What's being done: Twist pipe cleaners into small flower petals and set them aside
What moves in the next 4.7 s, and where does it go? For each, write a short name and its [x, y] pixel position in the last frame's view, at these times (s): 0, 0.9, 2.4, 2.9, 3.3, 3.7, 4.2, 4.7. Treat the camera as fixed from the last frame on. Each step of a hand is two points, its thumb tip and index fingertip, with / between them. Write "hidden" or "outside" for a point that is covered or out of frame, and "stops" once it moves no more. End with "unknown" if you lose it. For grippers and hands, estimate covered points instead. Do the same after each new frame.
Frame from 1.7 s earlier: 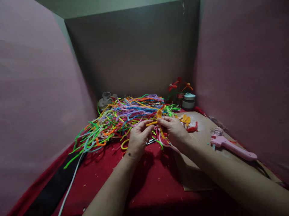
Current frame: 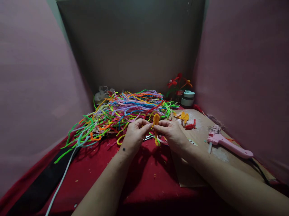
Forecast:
yellow-orange pipe cleaner petal: [156, 122] [150, 129] [152, 128] [151, 132] [151, 139] [158, 122] stops
left hand: [156, 125]/[152, 127] [152, 125]/[152, 130] [153, 124]/[154, 122] [151, 126]/[152, 131] [154, 128]/[153, 133] [150, 120]/[150, 126] [151, 121]/[150, 127] [161, 129]/[160, 132]
right hand: [152, 126]/[154, 130] [149, 134]/[153, 140] [152, 133]/[156, 138] [150, 137]/[154, 141] [152, 139]/[156, 142] [155, 124]/[159, 130] [155, 125]/[159, 129] [156, 125]/[160, 127]

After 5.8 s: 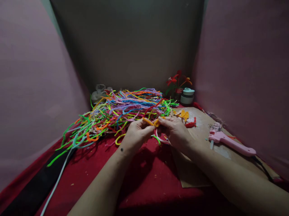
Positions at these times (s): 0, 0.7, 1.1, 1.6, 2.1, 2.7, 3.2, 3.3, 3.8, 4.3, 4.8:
left hand: [157, 127]/[156, 129] [157, 126]/[155, 133] [158, 126]/[157, 129] [153, 123]/[152, 128] [153, 125]/[153, 129] [152, 122]/[154, 130] [156, 124]/[155, 126] [155, 123]/[156, 126] [157, 125]/[154, 129] stops
right hand: [158, 118]/[156, 125] [159, 119]/[157, 125] [158, 126]/[155, 121] [157, 121]/[156, 120] [157, 122]/[154, 122] [160, 120]/[160, 119] [157, 124]/[157, 125] [156, 125]/[156, 126] [157, 128]/[156, 127] [157, 129]/[156, 124] [156, 129]/[154, 124]

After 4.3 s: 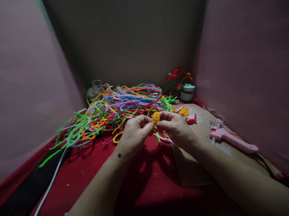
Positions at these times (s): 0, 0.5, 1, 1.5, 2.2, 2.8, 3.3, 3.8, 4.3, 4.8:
yellow-orange pipe cleaner petal: [156, 119] [155, 120] [155, 119] [155, 120] [155, 121] [154, 121] [156, 120] [156, 117] [160, 122] [149, 113]
left hand: [157, 125]/[155, 124] [155, 123]/[155, 124] [156, 125]/[155, 125] [155, 125]/[155, 129] [157, 125]/[158, 130] [156, 126]/[158, 131] [157, 126]/[157, 131] [156, 124]/[156, 126] [159, 127]/[158, 128] [146, 120]/[147, 122]
right hand: [157, 127]/[156, 121] [156, 127]/[155, 121] [157, 127]/[155, 120] [156, 127]/[155, 121] [157, 127]/[156, 121] [157, 127]/[156, 121] [155, 127]/[156, 122] [156, 122]/[157, 122] [161, 113]/[160, 114] [158, 115]/[156, 116]

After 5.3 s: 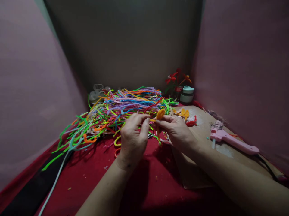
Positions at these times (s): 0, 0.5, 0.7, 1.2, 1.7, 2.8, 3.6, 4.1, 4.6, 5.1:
yellow-orange pipe cleaner petal: [159, 116] [150, 123] [151, 127] [152, 129] [150, 126] [157, 119] [161, 116] [158, 120] stops
left hand: [148, 121]/[152, 119] [153, 121]/[153, 115] [152, 122]/[153, 122] [152, 124]/[153, 127] [154, 127]/[152, 131] [154, 126]/[153, 131] [161, 131]/[160, 135] [153, 121]/[152, 126] [153, 124]/[153, 128] [151, 122]/[152, 125]
right hand: [155, 121]/[154, 123] [150, 130]/[156, 138] [150, 132]/[155, 139] [149, 133]/[153, 140] [149, 133]/[154, 141] [153, 123]/[158, 130] [158, 118]/[163, 125] [156, 124]/[157, 126] [156, 124]/[159, 128] [155, 122]/[153, 122]

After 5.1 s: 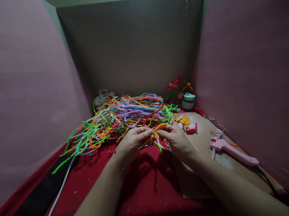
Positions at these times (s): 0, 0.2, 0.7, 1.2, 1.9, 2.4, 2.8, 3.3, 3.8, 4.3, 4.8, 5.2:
yellow-orange pipe cleaner petal: [159, 128] [158, 128] [161, 129] [160, 129] [163, 125] [164, 124] [168, 119] [153, 128] [151, 126] [150, 126] [149, 124] [159, 110]
left hand: [153, 130]/[154, 133] [155, 136]/[155, 140] [156, 135]/[155, 139] [153, 132]/[158, 141] [158, 136]/[158, 138] [157, 137]/[158, 139] [148, 134]/[147, 137] [155, 131]/[156, 133] [152, 129]/[153, 132] [154, 131]/[154, 127] [156, 128]/[155, 128] [167, 118]/[165, 121]
right hand: [156, 131]/[155, 130] [155, 133]/[154, 134] [157, 132]/[156, 134] [158, 133]/[157, 135] [160, 128]/[161, 131] [159, 129]/[158, 128] [163, 122]/[162, 124] [154, 139]/[155, 142] [153, 141]/[158, 143] [152, 142]/[156, 144] [153, 137]/[156, 140] [153, 143]/[155, 146]

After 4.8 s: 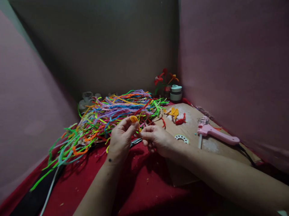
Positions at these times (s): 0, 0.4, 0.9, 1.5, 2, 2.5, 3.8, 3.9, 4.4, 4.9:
yellow-orange pipe cleaner petal: [135, 121] [144, 105] [173, 111] stops
long yellow-orange pipe cleaner: hidden hidden hidden [127, 102] [129, 104] [129, 104] [117, 89] [122, 90] [119, 89] [140, 127]
left hand: [141, 125]/[140, 125] [151, 112]/[151, 116] [166, 111]/[167, 111] [114, 100]/[115, 99] [122, 108]/[125, 105] [124, 108]/[125, 109] [116, 89]/[117, 92] [118, 89]/[118, 92] [115, 88]/[115, 88] [134, 134]/[136, 130]
right hand: [138, 134]/[142, 137] [139, 140]/[142, 143] [140, 175]/[152, 175] [132, 171]/[137, 173] [132, 162]/[135, 166] [132, 164]/[134, 167] [132, 167]/[134, 169] [132, 167]/[135, 169] [140, 125]/[133, 128] [157, 104]/[157, 107]

